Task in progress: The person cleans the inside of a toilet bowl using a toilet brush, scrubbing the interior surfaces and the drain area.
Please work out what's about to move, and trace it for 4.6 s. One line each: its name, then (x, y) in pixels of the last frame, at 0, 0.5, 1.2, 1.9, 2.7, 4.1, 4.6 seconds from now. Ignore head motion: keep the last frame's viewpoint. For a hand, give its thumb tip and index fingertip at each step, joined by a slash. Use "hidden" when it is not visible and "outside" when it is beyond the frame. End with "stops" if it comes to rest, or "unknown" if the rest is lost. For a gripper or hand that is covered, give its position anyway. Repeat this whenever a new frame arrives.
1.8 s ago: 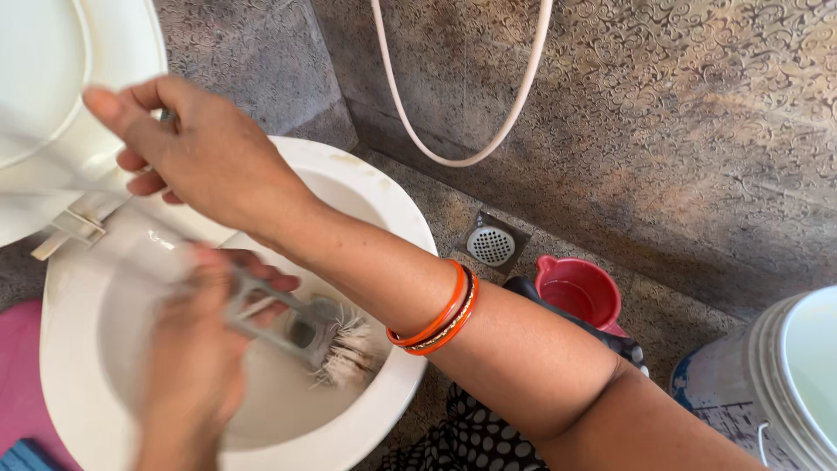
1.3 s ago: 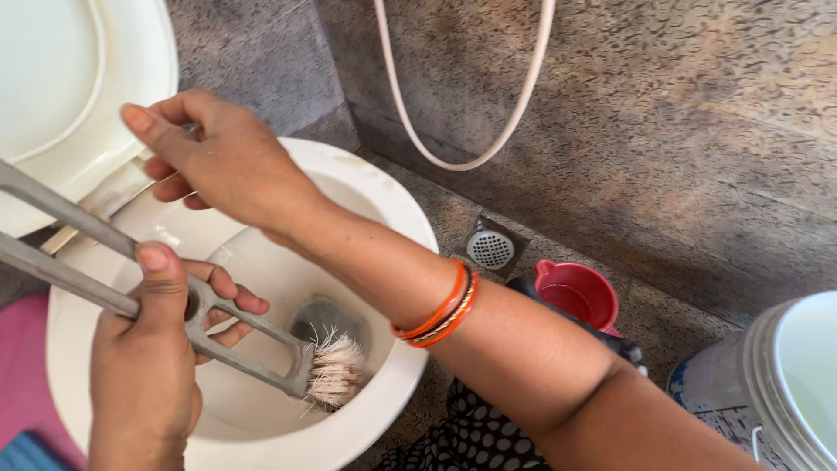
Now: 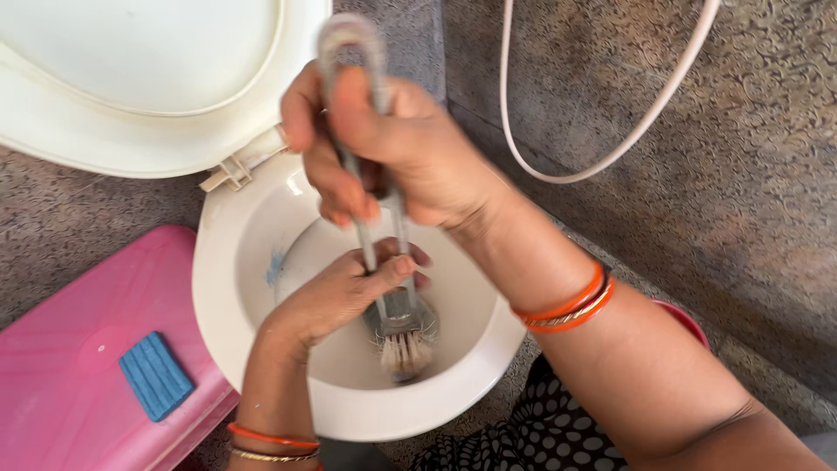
grey toilet brush with white bristles: (377, 209) (321, 155) (313, 144) (354, 141) (267, 164) (303, 208) (270, 189)
left hand: (412, 260)/(425, 268) (284, 229)/(290, 219) (252, 236)/(269, 223) (265, 258)/(284, 244) (304, 221)/(296, 223) (310, 250)/(305, 249) (317, 255)/(300, 247)
right hand: (361, 126)/(283, 163) outside/(306, 24) outside/(316, 7) outside/(388, 8) (224, 235)/(142, 151) (294, 236)/(294, 225) (262, 229)/(266, 210)

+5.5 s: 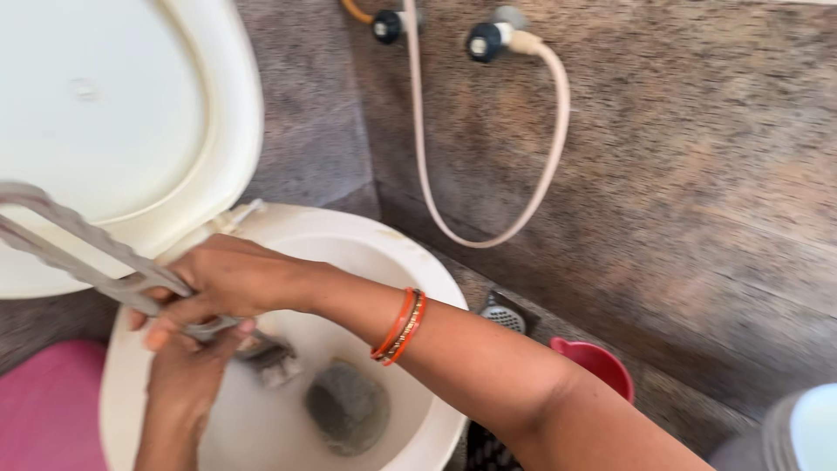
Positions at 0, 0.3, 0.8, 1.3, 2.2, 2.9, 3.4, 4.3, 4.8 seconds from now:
grey toilet brush with white bristles: (163, 294) (216, 290) (236, 303) (243, 297) (247, 285) (262, 275) (271, 295) (267, 262) (264, 251)
left hand: (248, 321)/(228, 296) (277, 325)/(267, 316) (291, 327)/(275, 317) (286, 306)/(268, 291) (287, 306)/(258, 284) (282, 308)/(254, 287) (281, 309)/(257, 290) (294, 317)/(268, 283) (301, 298)/(252, 271)
right hand: (157, 352)/(143, 323) (146, 291)/(137, 233) (177, 297)/(173, 270) (180, 287)/(200, 273) (192, 268)/(196, 248) (214, 246)/(211, 217) (217, 262)/(217, 244) (237, 245)/(234, 229) (221, 192)/(223, 178)

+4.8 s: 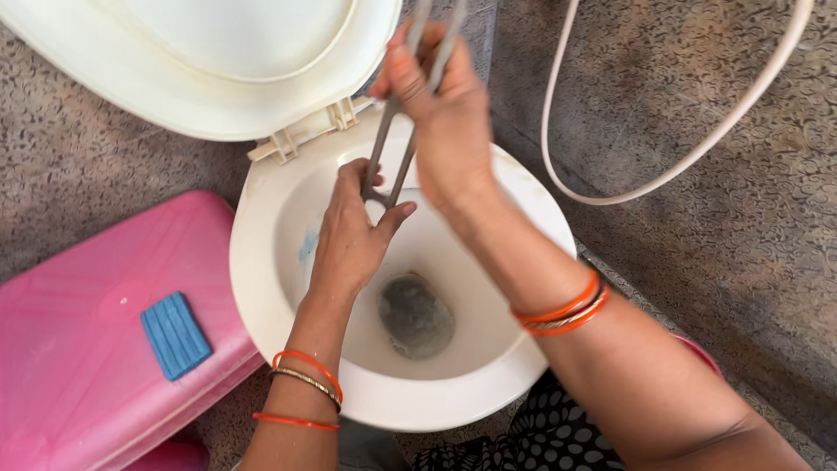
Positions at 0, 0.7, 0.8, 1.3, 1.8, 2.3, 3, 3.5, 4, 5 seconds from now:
grey toilet brush with white bristles: (399, 144) (376, 185) (365, 183) (380, 191) (395, 181) (396, 184) (363, 171) (370, 168) (386, 191) (384, 181)
left hand: (412, 209)/(367, 168) (380, 221)/(353, 173) (373, 216)/(348, 173) (370, 212)/(343, 164) (385, 223)/(361, 176) (386, 211)/(360, 169) (373, 220)/(354, 197) (387, 197)/(377, 186) (371, 266)/(348, 198) (370, 275)/(352, 228)
right hand: (395, 50)/(392, 39) (361, 171)/(352, 141) (354, 177)/(338, 142) (368, 177)/(366, 155) (400, 174)/(394, 149) (389, 168)/(405, 146) (366, 165)/(365, 137) (339, 192)/(343, 125) (342, 149)/(362, 158) (346, 138)/(357, 153)

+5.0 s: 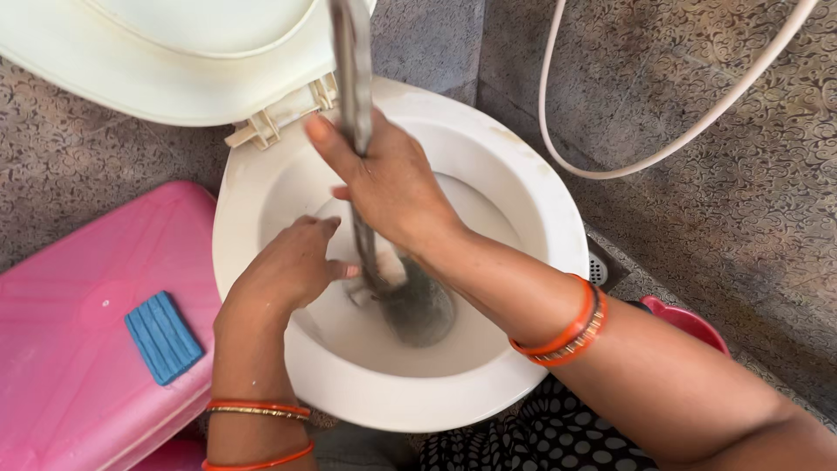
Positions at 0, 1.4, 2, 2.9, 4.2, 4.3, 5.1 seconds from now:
grey toilet brush with white bristles: (360, 170) (350, 159) (376, 161) (399, 162) (364, 174) (383, 167) (340, 179)
left hand: (353, 271)/(332, 220) (360, 291)/(344, 239) (354, 299)/(339, 247) (358, 305)/(347, 253) (364, 302)/(350, 256) (372, 306)/(352, 275) (392, 266)/(398, 271)
right hand: (310, 122)/(329, 138) (315, 137)/(332, 180) (345, 137)/(361, 188) (375, 117)/(348, 158) (340, 160)/(347, 205) (367, 139)/(342, 180) (332, 155)/(336, 115)

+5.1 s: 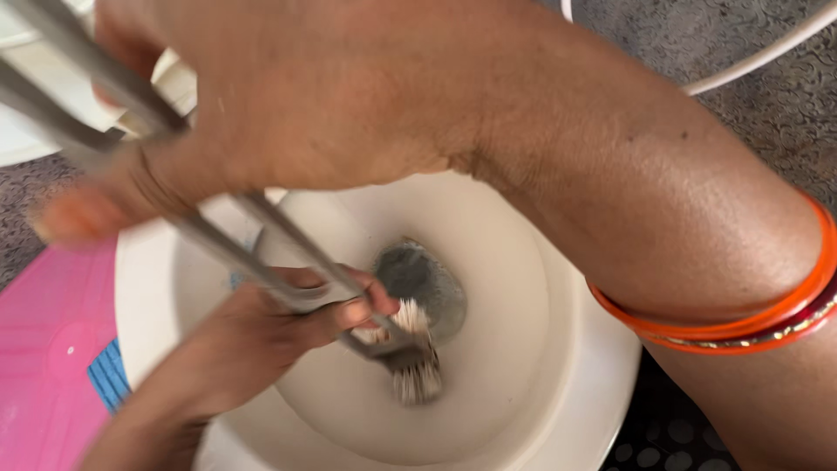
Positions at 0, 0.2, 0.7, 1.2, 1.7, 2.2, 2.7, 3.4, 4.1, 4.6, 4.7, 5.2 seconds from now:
grey toilet brush with white bristles: (222, 216) (215, 203) (192, 321) (203, 379) (208, 382) (233, 417) (235, 418) (115, 311) (131, 123) (85, 73) (95, 91) (163, 36)
left hand: (360, 310)/(376, 307) (367, 283)/(374, 259) (358, 342)/(371, 337) (346, 355)/(358, 340) (331, 378)/(348, 372) (286, 390)/(311, 375) (282, 413)/(317, 399) (245, 335)/(256, 314) (271, 274)/(256, 212) (218, 173)/(206, 150) (220, 210)/(219, 191) (278, 149)/(271, 132)
right hand: (85, 232)/(165, 106) (284, 289)/(331, 205) (322, 291)/(334, 200) (303, 285)/(375, 195) (305, 282)/(374, 198) (317, 300)/(373, 201) (313, 311)/(359, 209) (230, 391)/(138, 200) outside/(73, 103) outside outside outside

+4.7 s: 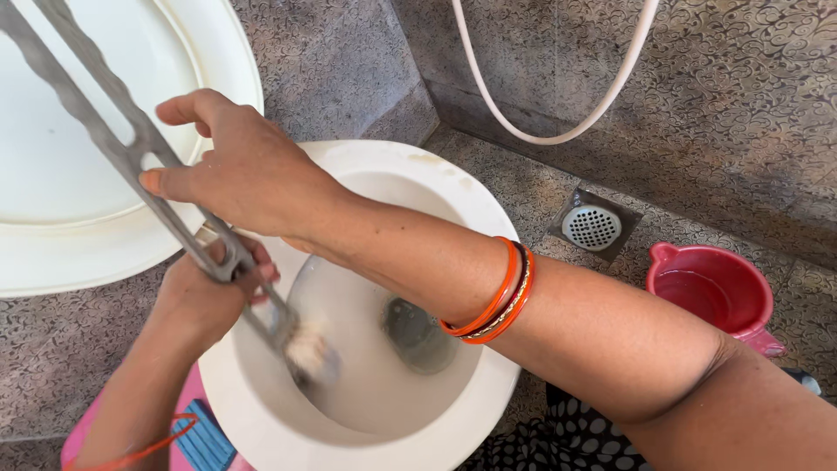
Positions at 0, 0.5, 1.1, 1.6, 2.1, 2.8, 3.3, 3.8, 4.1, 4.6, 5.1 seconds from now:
grey toilet brush with white bristles: (180, 216) (212, 177) (216, 184) (248, 171) (156, 153) (118, 188) (106, 185) (133, 156) (134, 175) (96, 164) (134, 160)
left hand: (257, 270)/(255, 259) (286, 224)/(280, 214) (300, 219)/(291, 215) (298, 242)/(300, 240) (252, 215)/(253, 213) (228, 219)/(226, 216) (197, 205)/(195, 200) (229, 228)/(230, 227) (224, 227)/(223, 219) (199, 200)/(197, 202) (222, 221)/(223, 217)
right hand: (149, 186)/(168, 111) (185, 119)/(196, 68) (170, 127)/(192, 38) (201, 94)/(201, 24) (205, 61)/(203, 9) (211, 67)/(207, 20) (208, 84)/(196, 49) (176, 126)/(168, 96) (180, 130)/(173, 106) (187, 130)/(177, 108) (182, 133)/(171, 115)

